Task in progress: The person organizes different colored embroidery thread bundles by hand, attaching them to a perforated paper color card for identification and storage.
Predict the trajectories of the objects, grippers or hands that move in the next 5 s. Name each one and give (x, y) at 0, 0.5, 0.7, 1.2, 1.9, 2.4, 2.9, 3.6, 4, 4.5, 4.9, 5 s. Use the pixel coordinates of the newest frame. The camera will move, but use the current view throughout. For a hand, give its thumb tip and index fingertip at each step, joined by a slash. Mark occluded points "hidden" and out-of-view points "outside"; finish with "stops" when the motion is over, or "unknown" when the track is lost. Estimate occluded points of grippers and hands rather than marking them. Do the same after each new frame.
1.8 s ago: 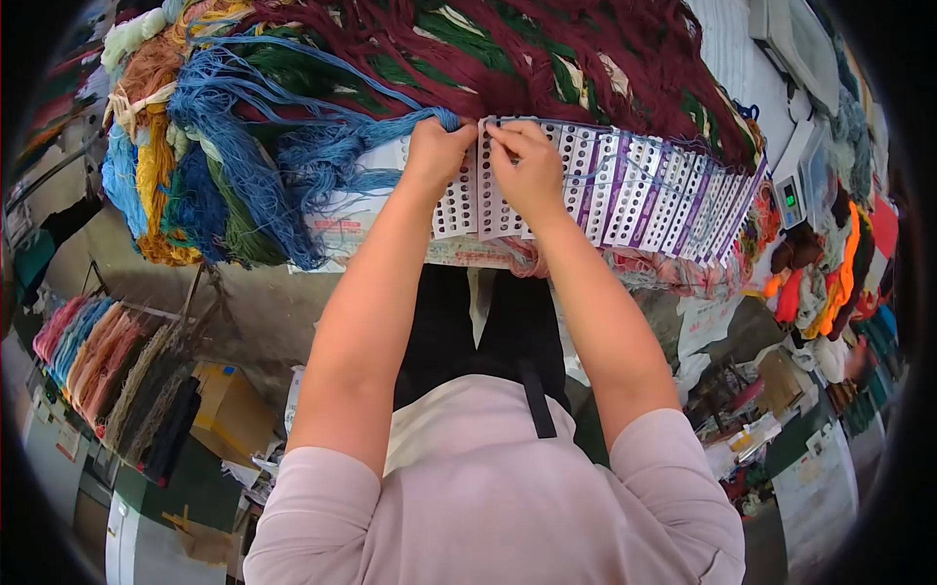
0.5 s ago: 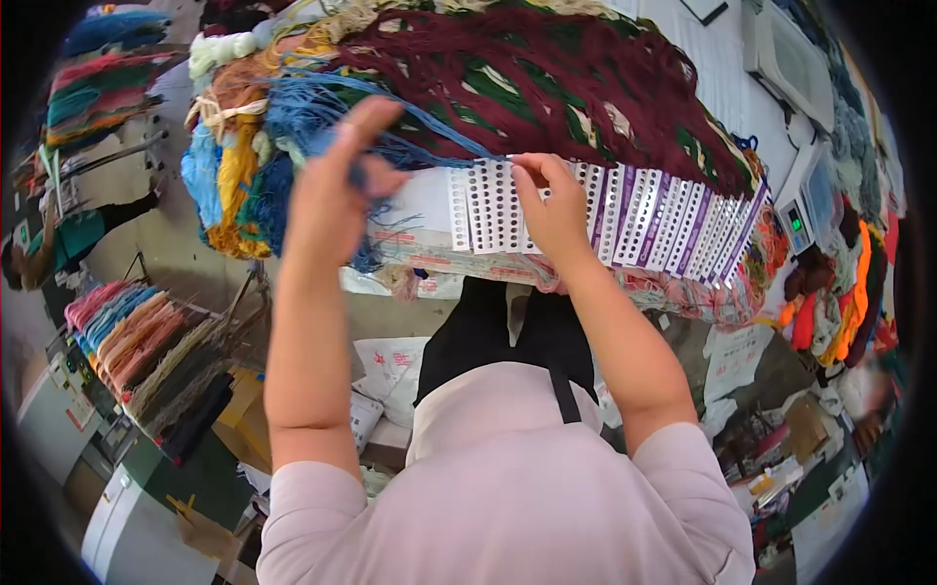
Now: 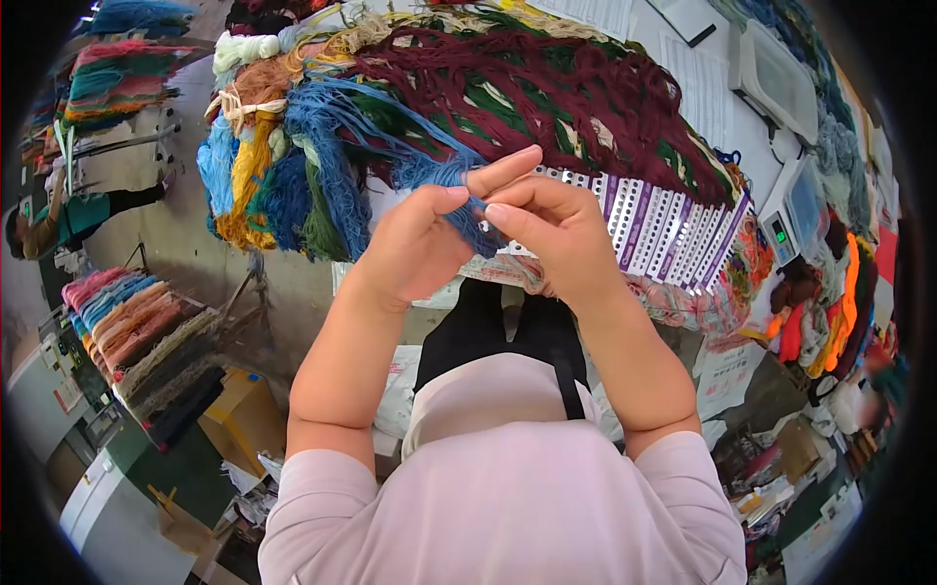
blue embroidery thread bundle: (451, 178) (450, 183) (440, 183) (433, 187) (280, 216) (425, 187) (447, 187) (450, 180) (351, 149) (467, 170) stops
left hand: (460, 184)/(527, 161) (471, 199)/(526, 163) (458, 193)/(531, 174) (456, 201)/(522, 177) (159, 235)/(158, 242) (514, 176)/(517, 173) (521, 169)/(521, 175) (514, 169)/(522, 169) (322, 101)/(314, 95) (476, 171)/(530, 151) (463, 157)/(539, 155) (463, 160)/(537, 156)
right hand: (494, 217)/(488, 215) (506, 207)/(496, 205) (502, 211)/(492, 204) (502, 211)/(490, 213) (831, 329)/(830, 334) (536, 175)/(538, 173) (530, 181)/(529, 173) (544, 174)/(545, 165) (546, 171)/(548, 167) (491, 203)/(492, 202) (514, 202)/(505, 204) (516, 202)/(505, 203)

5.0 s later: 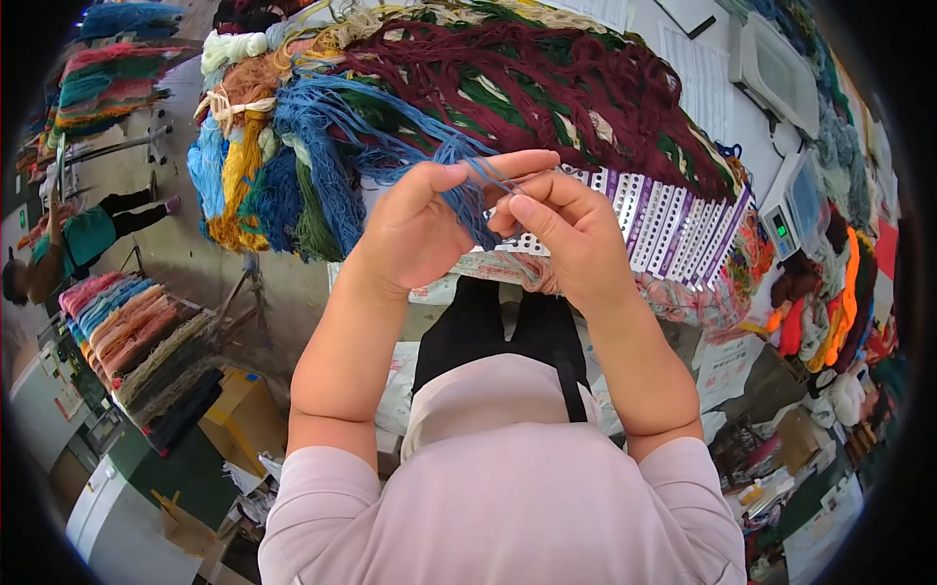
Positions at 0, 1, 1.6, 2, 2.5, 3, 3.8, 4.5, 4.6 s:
blue embroidery thread bundle: (461, 173) (424, 164) (433, 173) (320, 198) (421, 176) (444, 172) (440, 173) (450, 171) (448, 169)
left hand: (459, 162)/(538, 155) (453, 184)/(510, 162) (445, 182)/(482, 190) (246, 220)/(247, 227) (507, 177)/(512, 164) (529, 164)/(532, 166) (514, 160)/(513, 163) (548, 181)/(557, 174) (528, 172)/(532, 175)
right hand: (516, 206)/(504, 207) (492, 199)/(486, 192) (546, 212)/(533, 201) (812, 296)/(806, 285) (630, 191)/(624, 183) (545, 169)/(546, 164) (550, 181)/(554, 163) (562, 180)/(569, 170) (560, 179)/(562, 167)

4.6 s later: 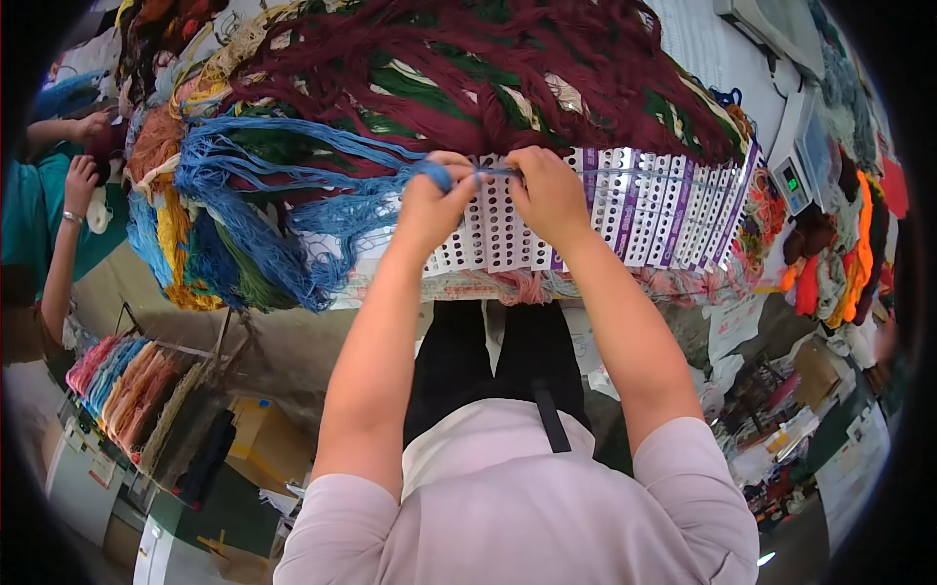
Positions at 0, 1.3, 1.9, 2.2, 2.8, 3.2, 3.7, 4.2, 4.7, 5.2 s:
blue embroidery thread bundle: (369, 199) (389, 448) outside outside outside (148, 480) (192, 324) (380, 204) (384, 203) (376, 206)
left hand: (474, 178)/(480, 180) (437, 524)/(589, 338) outside/(577, 542) outside/(555, 577) outside (115, 401)/(122, 415) (103, 329)/(107, 317) (494, 165)/(496, 156) (502, 165)/(503, 167) (507, 179)/(522, 162)
right hand: (519, 179)/(518, 163) (504, 457)/(497, 445) outside outside outside (883, 279)/(881, 314) (886, 276)/(883, 261) (517, 162)/(518, 162) (520, 178)/(519, 168) (549, 178)/(549, 169)

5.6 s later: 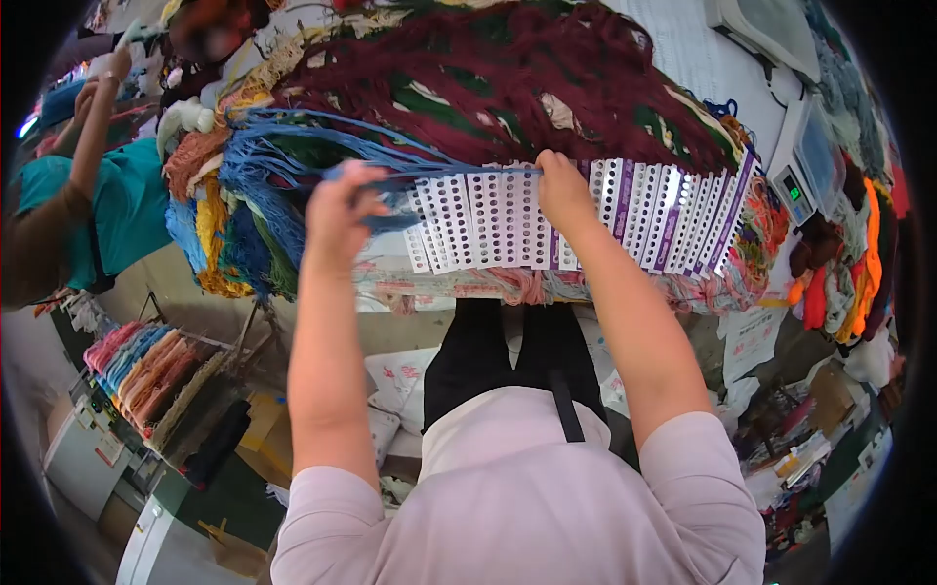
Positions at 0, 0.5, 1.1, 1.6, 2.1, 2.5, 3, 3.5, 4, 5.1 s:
blue embroidery thread bundle: (359, 205) (245, 330) (312, 537) (296, 518) (290, 283) (251, 240) (412, 187) (412, 192) (421, 191) (380, 332)
left hand: (364, 172)/(368, 177) (285, 277)/(356, 176) (250, 583)/(410, 486) (381, 572)/(422, 496) (178, 298)/(182, 314) (166, 211)/(168, 217) (517, 171)/(518, 170) (517, 167)/(514, 174) (536, 182)/(545, 162) (357, 362)/(511, 205)
right hand: (545, 174)/(543, 166) (463, 254)/(455, 224) (418, 563)/(403, 533) (412, 558)/(399, 524) (820, 268)/(819, 280) (882, 292)/(879, 282) (534, 167)/(537, 168) (540, 187)/(543, 171) (551, 180)/(556, 173) (433, 344)/(433, 310)

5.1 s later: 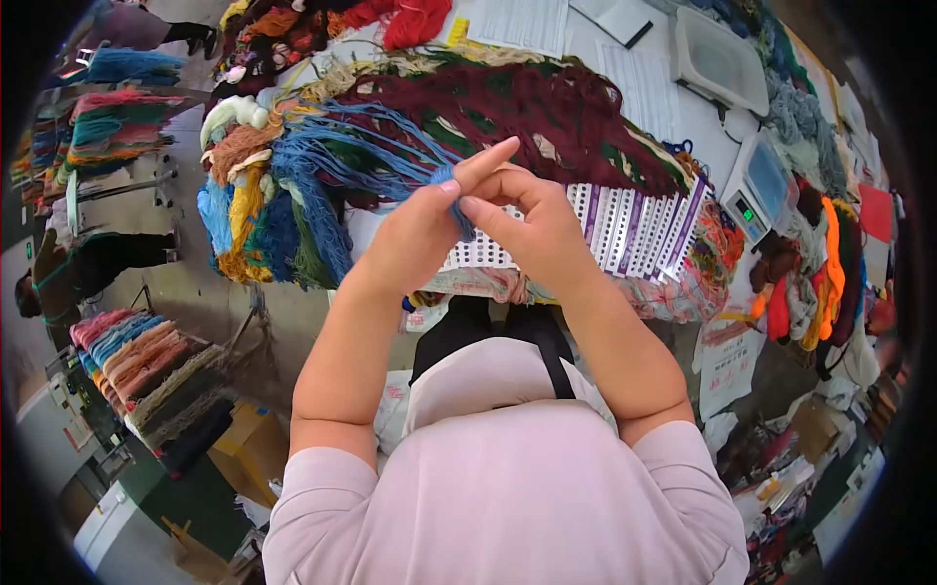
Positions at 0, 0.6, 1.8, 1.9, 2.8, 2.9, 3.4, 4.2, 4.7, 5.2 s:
blue embroidery thread bundle: (451, 196) (442, 211) (412, 192) (411, 195) (428, 236) (354, 232) (288, 228) (444, 196) (444, 195) (454, 193)
left hand: (455, 181)/(510, 150) (435, 198)/(512, 178) (439, 216)/(479, 172) (450, 227)/(479, 176) (362, 220)/(383, 234) (262, 211)/(250, 233) (211, 206)/(216, 217) (521, 191)/(520, 192) (514, 185)/(513, 188) (533, 203)/(542, 200)
right hand: (473, 207)/(472, 198) (490, 217)/(477, 211) (473, 225)/(469, 228) (473, 228)/(469, 230) (744, 220)/(753, 223) (796, 223)/(796, 228) (829, 268)/(822, 256) (537, 190)/(541, 192) (546, 199)/(549, 186) (551, 198)/(552, 189)

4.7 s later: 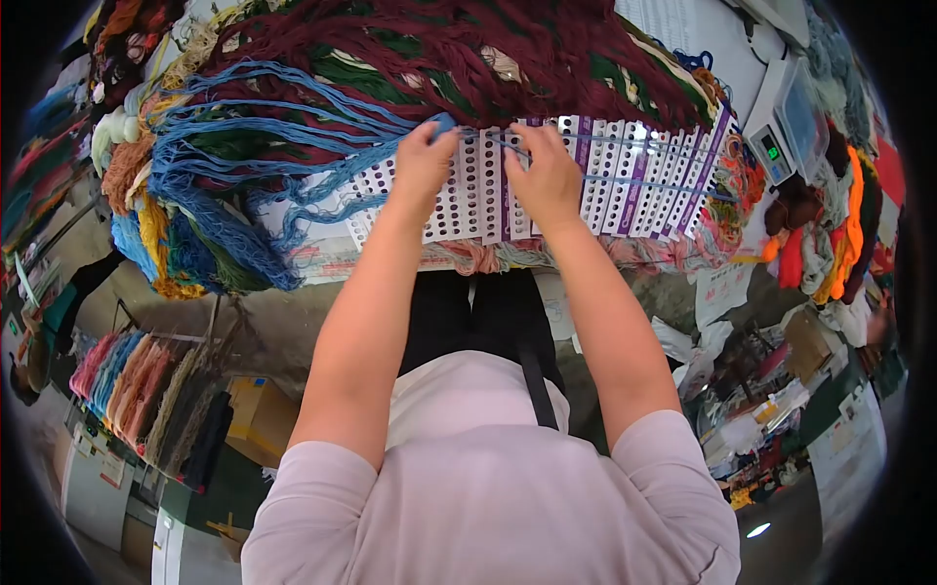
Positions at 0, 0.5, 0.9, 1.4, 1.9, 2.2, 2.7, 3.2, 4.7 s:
blue embroidery thread bundle: (354, 170) (369, 164) (249, 180) (353, 413) outside outside outside outside (369, 149)
left hand: (459, 133)/(458, 135) (492, 156)/(506, 149) (172, 123)/(190, 114) (359, 492)/(504, 261) outside/(653, 426) outside/(694, 579) outside/(641, 571) outside (499, 146)/(500, 135)
right hand: (512, 150)/(515, 129) (520, 153)/(519, 139) (525, 134)/(522, 129) (408, 439)/(422, 406) (617, 579)/(596, 567) (615, 564)/(605, 550) outside outside (543, 131)/(541, 131)

